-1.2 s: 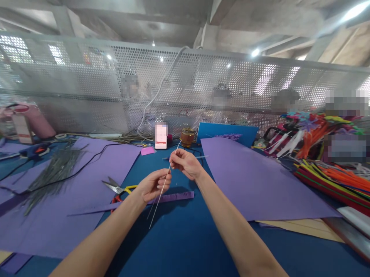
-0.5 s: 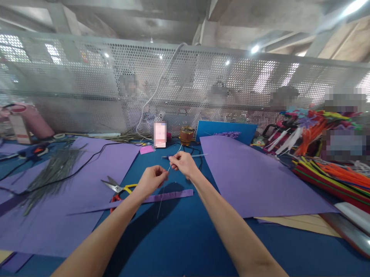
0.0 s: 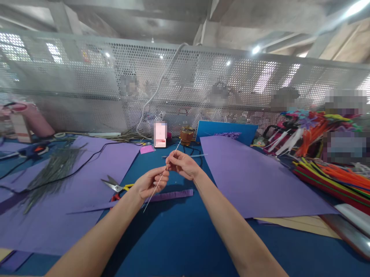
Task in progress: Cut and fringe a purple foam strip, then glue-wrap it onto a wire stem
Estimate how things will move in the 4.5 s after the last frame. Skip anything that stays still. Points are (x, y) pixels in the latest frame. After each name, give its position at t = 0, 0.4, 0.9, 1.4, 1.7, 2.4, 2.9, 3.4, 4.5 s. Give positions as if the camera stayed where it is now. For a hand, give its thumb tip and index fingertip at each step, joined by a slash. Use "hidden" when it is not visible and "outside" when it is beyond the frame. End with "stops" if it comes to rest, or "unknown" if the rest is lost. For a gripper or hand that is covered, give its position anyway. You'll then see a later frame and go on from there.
thin wire stem: (162, 174) (167, 176) (163, 172) (168, 169) (170, 168) (169, 168) (172, 163) (169, 159) (174, 159)
left hand: (165, 169)/(165, 169) (171, 169)/(167, 174) (167, 169)/(164, 173) (168, 171)/(167, 171) (171, 174)/(167, 178) (169, 170)/(166, 172) (165, 176)/(165, 177) (163, 169)/(162, 169) (164, 173)/(163, 176)
right hand: (170, 158)/(171, 158) (167, 157)/(173, 159) (166, 159)/(169, 160) (171, 156)/(173, 159) (168, 159)/(174, 161) (168, 159)/(171, 160) (166, 162)/(171, 163) (167, 161)/(169, 160) (163, 164)/(169, 164)

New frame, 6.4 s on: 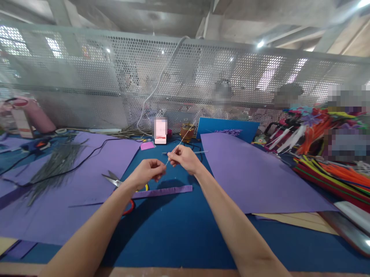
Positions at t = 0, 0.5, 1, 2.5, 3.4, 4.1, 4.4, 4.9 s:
thin wire stem: (175, 150) (172, 149) (177, 144) (179, 150) (176, 141) (179, 145) (181, 142) (181, 143)

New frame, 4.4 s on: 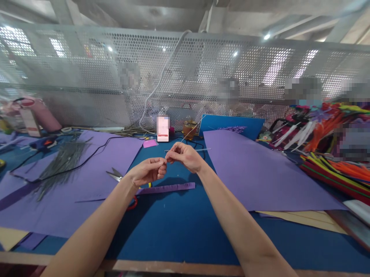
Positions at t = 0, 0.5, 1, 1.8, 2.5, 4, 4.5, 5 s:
left hand: (166, 162)/(164, 164) (165, 165)/(164, 165) (163, 169)/(164, 172) (168, 163)/(166, 165) (164, 164)/(169, 166) (167, 163)/(166, 168) (168, 159)/(165, 163) (170, 159)/(163, 165)
right hand: (167, 153)/(171, 153) (167, 154)/(172, 153) (166, 161)/(170, 162) (167, 154)/(172, 154) (166, 160)/(171, 161) (168, 152)/(173, 154) (169, 151)/(172, 152) (166, 152)/(173, 152)

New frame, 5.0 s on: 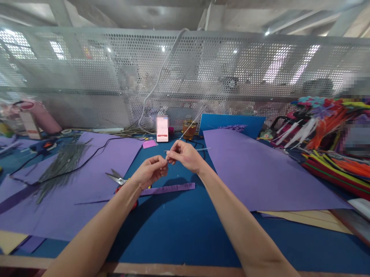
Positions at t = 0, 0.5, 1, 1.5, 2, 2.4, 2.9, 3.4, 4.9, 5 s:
thin wire stem: (183, 135) (186, 139) (179, 138) (181, 136) (183, 135) (179, 135) (178, 140) (176, 140) (182, 152) (184, 153)
left hand: (168, 160)/(162, 166) (165, 162)/(162, 166) (167, 159)/(163, 167) (170, 162)/(162, 170) (169, 159)/(170, 169) (171, 162)/(168, 171) (174, 171)/(169, 178) (174, 168)/(171, 174) (178, 180)/(174, 186) (180, 184)/(176, 189)
right hand: (164, 153)/(172, 153) (165, 153)/(171, 153) (164, 157)/(168, 156) (164, 159)/(169, 157) (169, 156)/(172, 154) (166, 159)/(170, 159) (169, 152)/(174, 153) (167, 154)/(171, 155) (177, 141)/(181, 144) (181, 138)/(185, 141)

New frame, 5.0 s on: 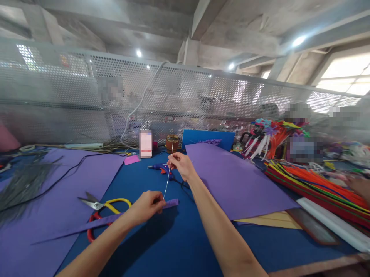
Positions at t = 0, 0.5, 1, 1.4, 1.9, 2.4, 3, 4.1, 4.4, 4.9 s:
thin wire stem: (169, 171) (178, 176) (178, 181) (178, 182) (174, 192) (180, 192) (196, 209) (171, 205) stops
fringed purple foam strip: (113, 219) (113, 219) (113, 219) (113, 219) (113, 219) (113, 219) (124, 196) (120, 211) (119, 211) (116, 210)
left hand: (166, 203)/(162, 209) (174, 211)/(167, 217) (177, 211)/(169, 217) (179, 212)/(169, 217) (181, 211)/(174, 216) (171, 202)/(168, 201) (159, 182)/(157, 181) (170, 200)/(166, 206) (164, 183)/(165, 189) (153, 185)/(151, 187)
right hand: (166, 156)/(170, 159) (177, 148)/(179, 151) (181, 147)/(183, 149) (180, 147)/(183, 149) (172, 150)/(173, 154) (171, 154)/(169, 156) (170, 175)/(171, 175) (162, 183)/(162, 183) (161, 184)/(160, 184) (166, 172)/(170, 176)

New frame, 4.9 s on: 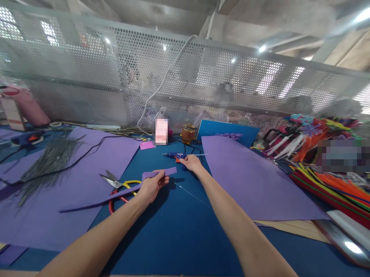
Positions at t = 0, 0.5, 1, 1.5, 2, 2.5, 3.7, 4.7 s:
blue hot glue gun: (178, 156) (178, 156) (187, 147) (193, 167) (190, 175) (191, 175) (193, 173) (190, 176)
left hand: (167, 170)/(166, 172) (169, 171)/(167, 173) (166, 168)/(163, 169) (155, 165)/(156, 162) (158, 165)/(158, 164) stops
right hand: (180, 159)/(183, 164) (179, 163)/(180, 161) (182, 156)/(184, 155) (186, 177)/(184, 173) (182, 179)/(184, 184) (183, 179)/(184, 182) (184, 177)/(190, 185) (182, 181)/(184, 187)

